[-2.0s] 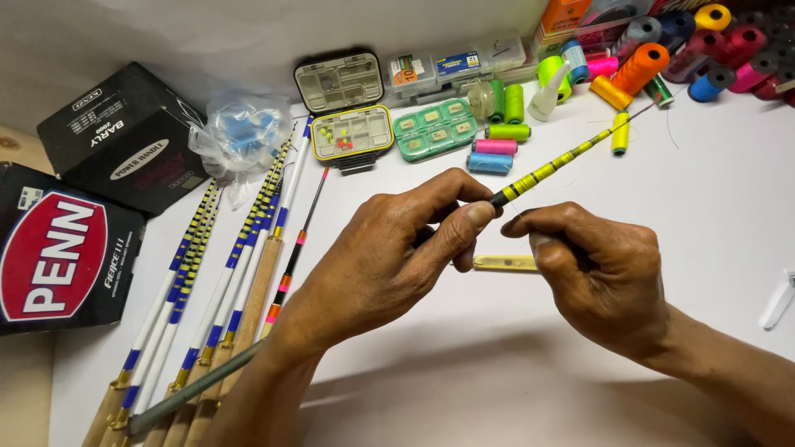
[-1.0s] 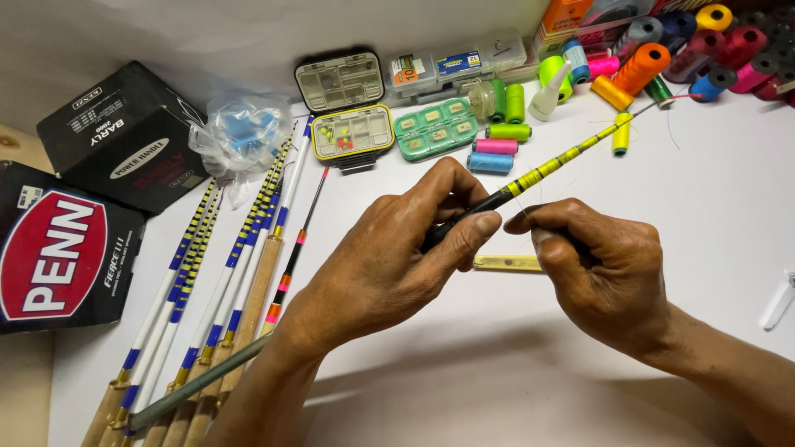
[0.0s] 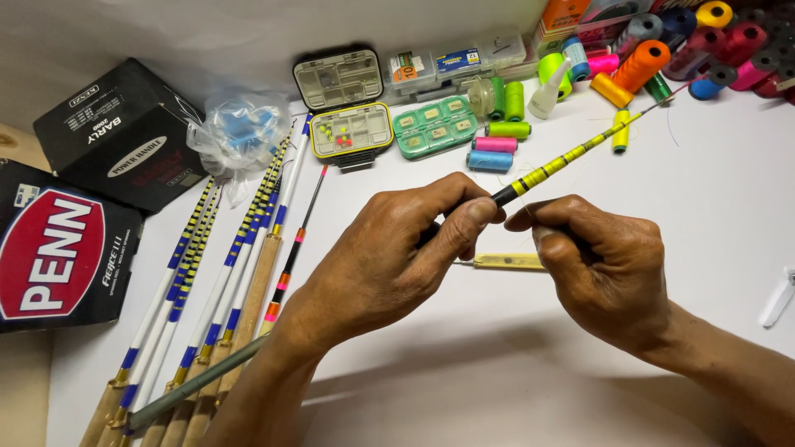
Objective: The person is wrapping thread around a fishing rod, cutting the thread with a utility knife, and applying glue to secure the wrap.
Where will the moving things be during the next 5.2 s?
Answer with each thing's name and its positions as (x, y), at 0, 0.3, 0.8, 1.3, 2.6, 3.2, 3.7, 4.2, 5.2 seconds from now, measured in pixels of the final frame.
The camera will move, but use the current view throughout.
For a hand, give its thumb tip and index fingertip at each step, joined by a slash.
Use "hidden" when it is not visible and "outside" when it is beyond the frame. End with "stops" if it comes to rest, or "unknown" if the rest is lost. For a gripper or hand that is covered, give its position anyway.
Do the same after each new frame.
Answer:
black fishing rod with yellow wraps: (497, 199) (495, 197) (487, 201) (487, 203) (466, 188) (466, 188) (460, 184) (452, 183) (449, 181)
thin yellow thread strand: (524, 204) (524, 203) (524, 202) (526, 202) (518, 200) (518, 211) (512, 211) (506, 217) (505, 217)
left hand: (485, 210)/(486, 230) (485, 211)/(482, 235) (497, 223)/(489, 227) (502, 228)/(497, 217) (477, 202)/(466, 188) (479, 194)/(479, 181) (474, 193)/(463, 186) (467, 194)/(455, 176) (468, 191)/(449, 173)
right hand: (548, 227)/(519, 229) (554, 229)/(522, 229) (549, 227)/(522, 228) (552, 226)/(523, 230) (558, 250)/(521, 245) (561, 260)/(522, 257) (563, 265)/(521, 265) (563, 273)/(519, 273) (570, 283)/(526, 282)

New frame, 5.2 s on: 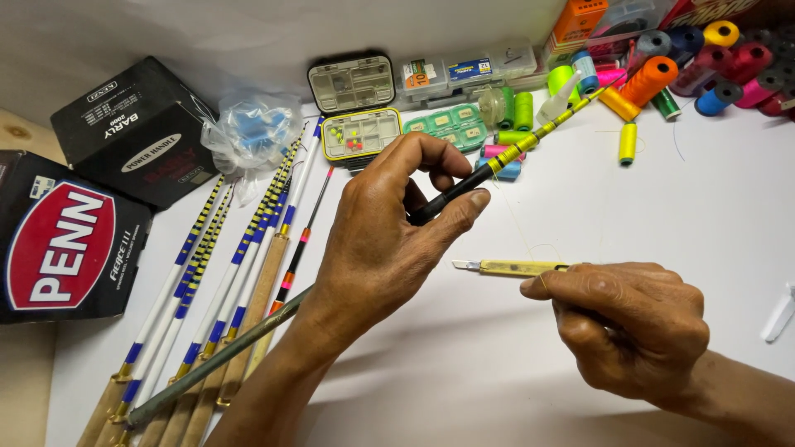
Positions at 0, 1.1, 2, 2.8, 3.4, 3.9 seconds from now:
black fishing rod with yellow wraps: (462, 186) (449, 188) (450, 176) (459, 185) (476, 193) (483, 198)
thin yellow thread strand: (514, 223) (508, 242) (516, 218) (516, 212) (522, 214) (525, 208)
left hand: (480, 197)/(462, 179) (476, 195)/(461, 176) (471, 183)/(458, 171) (479, 197)/(475, 179) (490, 213)/(480, 202) (493, 217)/(477, 208)
right hand: (578, 290)/(534, 288) (578, 303)/(535, 310) (597, 275)/(553, 277) (579, 262)/(539, 262) (580, 258)/(540, 258) (573, 252)/(535, 249)

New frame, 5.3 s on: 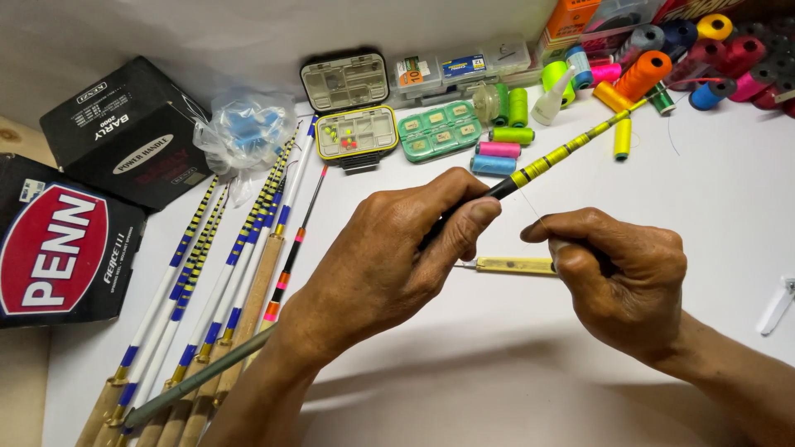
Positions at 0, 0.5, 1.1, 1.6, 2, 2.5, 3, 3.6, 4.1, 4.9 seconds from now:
black fishing rod with yellow wraps: (494, 192) (488, 199) (496, 194) (500, 193) (502, 195) (486, 193) (475, 189) (496, 188) stops
small yellow thread spool: (622, 139) (622, 139) (637, 149) (639, 154) (642, 150) (640, 141) (641, 147) stops
left hand: (489, 211)/(480, 225) (502, 233)/(485, 205) (490, 212)/(484, 225) (490, 210)/(481, 227) (490, 211)/(484, 230) (490, 213)/(472, 207) (486, 207)/(461, 192) (484, 204)/(476, 217) (486, 206)/(479, 220) (480, 204)/(484, 221)
right hand: (569, 240)/(531, 238) (567, 239)/(533, 239) (569, 238)/(533, 240) (569, 238)/(534, 239) (568, 239)/(533, 240) (568, 245)/(530, 244) (568, 260)/(528, 260) (571, 245)/(533, 243) stops

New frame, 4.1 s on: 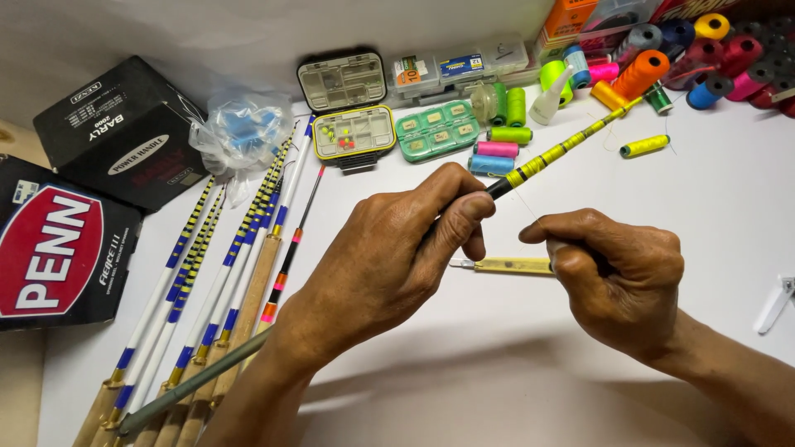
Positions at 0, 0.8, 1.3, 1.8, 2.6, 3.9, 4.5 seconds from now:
small yellow thread spool: (645, 147) (645, 147) (645, 147) (642, 144) (619, 126) (615, 127) (610, 131)
left hand: (483, 206)/(477, 220) (478, 205)/(482, 221) (496, 217)/(486, 221) (502, 226)/(485, 210) (493, 215)/(479, 204) (489, 213)/(472, 203) (493, 221)/(472, 202)

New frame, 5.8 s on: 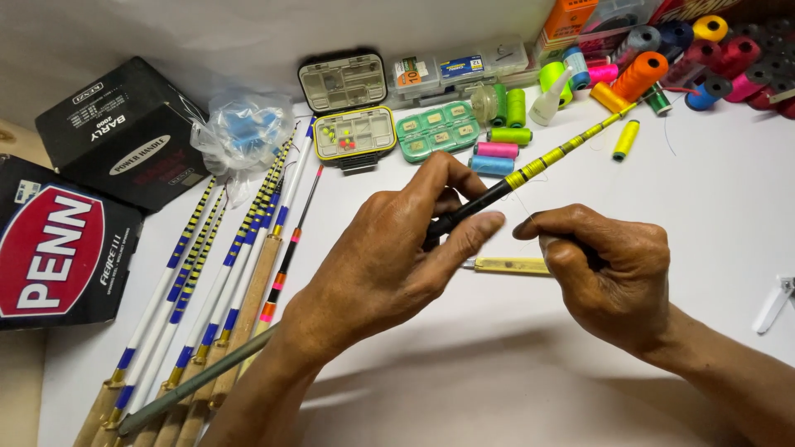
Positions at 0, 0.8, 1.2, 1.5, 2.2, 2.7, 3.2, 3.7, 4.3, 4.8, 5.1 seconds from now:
small yellow thread spool: (626, 140) (624, 145) (624, 150) (621, 160) (642, 173) (636, 177) (638, 172) (639, 161) (637, 162) (635, 159) (621, 146)
left hand: (496, 221)/(475, 205) (479, 208)/(489, 229) (504, 231)/(476, 207) (501, 226)/(480, 219) (489, 214)/(480, 226) (493, 221)/(474, 220) (493, 217)/(486, 226) (481, 210)/(487, 229) (486, 214)/(475, 232) (499, 227)/(483, 224) (492, 222)/(489, 221)

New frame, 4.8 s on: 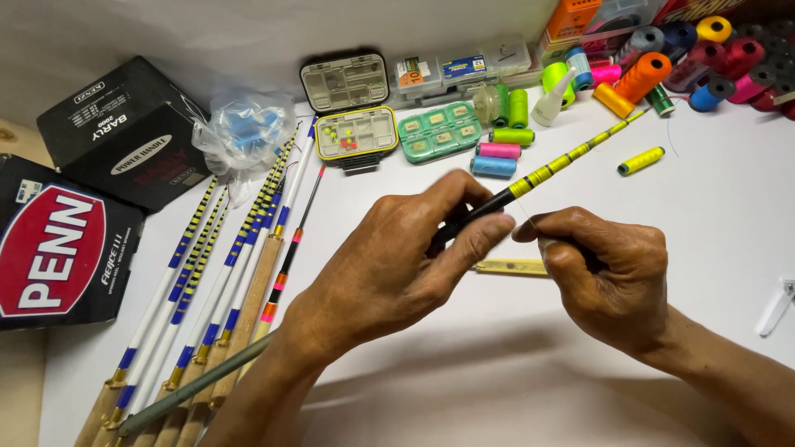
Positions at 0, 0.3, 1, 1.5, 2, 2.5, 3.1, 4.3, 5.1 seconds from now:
black fishing rod with yellow wraps: (491, 205) (496, 201) (501, 199) (491, 207) (491, 206) (478, 196) (472, 191) (489, 198) (496, 198)
small yellow thread spool: (641, 161) (627, 148) (615, 135) stops
left hand: (503, 229)/(487, 226) (496, 224)/(493, 222) (493, 216)/(481, 235) (504, 231)/(480, 210) (501, 227)/(484, 219) (490, 213)/(467, 199) (483, 207)/(457, 194) (495, 215)/(482, 218) (495, 218)/(483, 218)
right hand: (557, 238)/(525, 237) (557, 239)/(524, 240) (558, 237)/(522, 238) (554, 240)/(523, 241) (556, 239)/(524, 240) (553, 258)/(519, 258) (552, 262)/(517, 264) (557, 243)/(522, 244) (553, 241)/(522, 239)

